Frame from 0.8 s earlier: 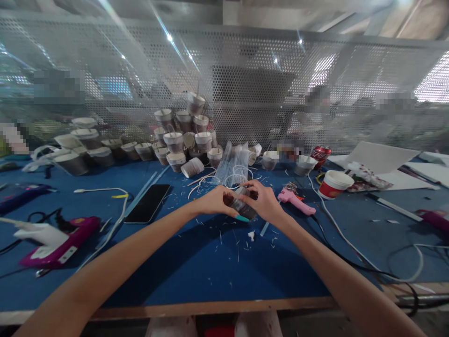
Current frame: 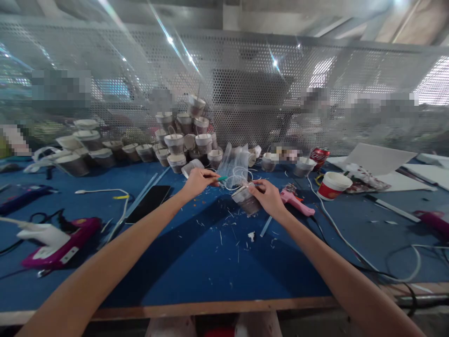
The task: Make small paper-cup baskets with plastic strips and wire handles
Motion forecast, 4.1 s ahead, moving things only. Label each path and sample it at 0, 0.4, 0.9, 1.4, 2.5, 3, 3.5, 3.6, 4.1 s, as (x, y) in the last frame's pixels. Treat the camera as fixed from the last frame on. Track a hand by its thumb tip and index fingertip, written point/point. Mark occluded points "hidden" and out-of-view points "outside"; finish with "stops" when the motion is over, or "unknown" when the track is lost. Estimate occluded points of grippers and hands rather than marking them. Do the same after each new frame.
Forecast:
pink hot glue gun: (295, 200) (295, 200) (295, 200) (295, 200) (295, 200) (295, 200) (287, 196) (287, 196) (286, 175)
left hand: (220, 179)/(220, 179) (221, 186)/(217, 187) (221, 183)/(222, 184) (221, 179)/(220, 183) (239, 206)/(241, 200) (236, 200)/(235, 194) (235, 203)/(235, 198) (235, 203)/(235, 197) (237, 206)/(236, 205)
right hand: (248, 186)/(252, 184) (250, 185)/(251, 185) (250, 184)/(250, 186) (250, 185)/(250, 187) (243, 193)/(249, 185) (251, 187)/(248, 185) (288, 211)/(290, 194) (289, 211)/(291, 195) (280, 184)/(280, 188)

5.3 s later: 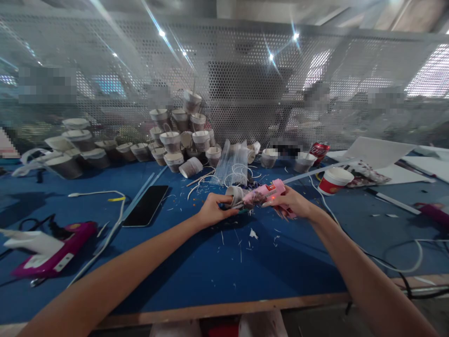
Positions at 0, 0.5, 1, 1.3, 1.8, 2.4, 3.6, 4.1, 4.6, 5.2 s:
grey paper cup with white rim: (236, 197) (236, 197) (236, 197) (236, 197) (236, 196) (237, 197) (231, 187) (194, 165) (195, 168) (191, 170)
pink hot glue gun: (269, 193) (270, 192) (269, 193) (267, 192) (270, 192) (272, 192) (292, 193) (281, 205) stops
left hand: (240, 211)/(235, 211) (239, 211)/(235, 210) (239, 211)/(233, 212) (239, 211)/(232, 213) (239, 212)/(235, 211) (239, 212)/(233, 211) (228, 202)/(228, 196) (186, 174)/(195, 172) (183, 180)/(195, 171) (179, 180)/(192, 175)
right hand: (265, 203)/(271, 205) (269, 201)/(269, 202) (265, 204)/(264, 203) (263, 204)/(266, 203) (266, 202)/(271, 202) (266, 203)/(265, 201) (294, 193)/(297, 186) (216, 177)/(214, 172) (203, 177)/(203, 174) (209, 161)/(208, 163)

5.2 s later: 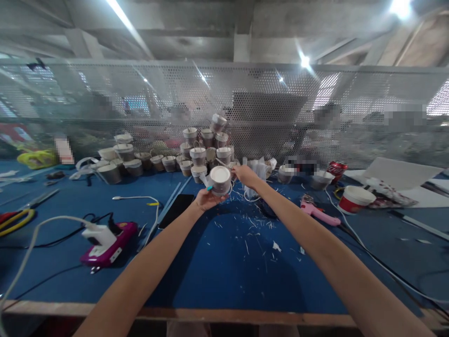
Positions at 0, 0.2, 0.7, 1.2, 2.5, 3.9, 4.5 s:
grey paper cup with white rim: (220, 181) (218, 180) (232, 186) (253, 197) (258, 206) stops
thin wooden stick: (224, 164) (231, 157) (252, 156) (272, 193) (259, 209) stops
left hand: (211, 189)/(220, 185) (210, 188)/(219, 184) (221, 193)/(227, 187) (251, 207)/(250, 201) (257, 217)/(255, 215) stops
right hand: (233, 174)/(232, 175) (235, 161)/(234, 161) (255, 159)/(257, 164) (280, 196)/(279, 201) (269, 209)/(271, 210) (273, 206)/(275, 213) (270, 209)/(277, 213)

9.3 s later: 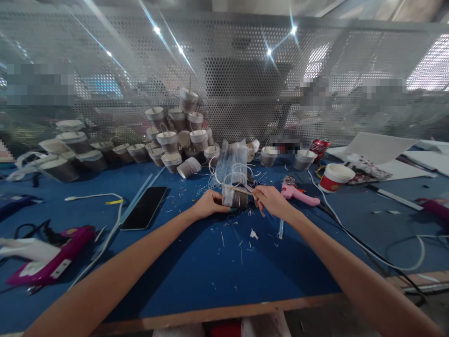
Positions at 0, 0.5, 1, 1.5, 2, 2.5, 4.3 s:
thin wooden stick: (241, 190) (244, 188) (239, 193) (247, 182) (242, 194) (240, 194) (250, 192)
left hand: (232, 211)/(231, 209) (232, 211)/(232, 208) (232, 209)/(233, 205) (232, 203)/(233, 192) (233, 203)/(234, 193) (233, 205)/(235, 195) (232, 209)/(229, 212)

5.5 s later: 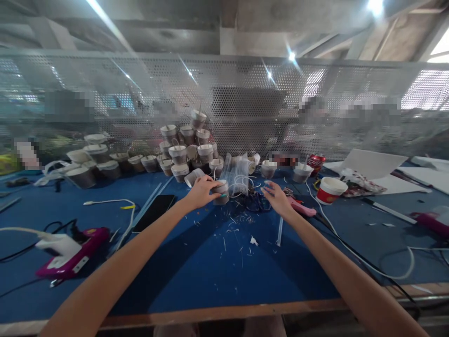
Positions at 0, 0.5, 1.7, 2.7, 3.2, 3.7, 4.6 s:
grey paper cup with white rim: (220, 192) (215, 189) (194, 168) (190, 190) (186, 188) stops
bundle of clear plastic strips: (236, 174) (236, 174) (236, 174) (236, 174) (234, 173) (242, 153) (248, 159)
left hand: (221, 194)/(222, 184) (216, 187)/(209, 173) (201, 170)/(191, 161) (182, 195)/(185, 185) (218, 188)/(218, 188) unknown
right hand: (262, 189)/(265, 182) (267, 193)/(265, 186) (257, 202)/(256, 200) (257, 202)/(256, 200) (238, 183)/(245, 179) (255, 152)/(256, 150) (256, 155)/(257, 156)

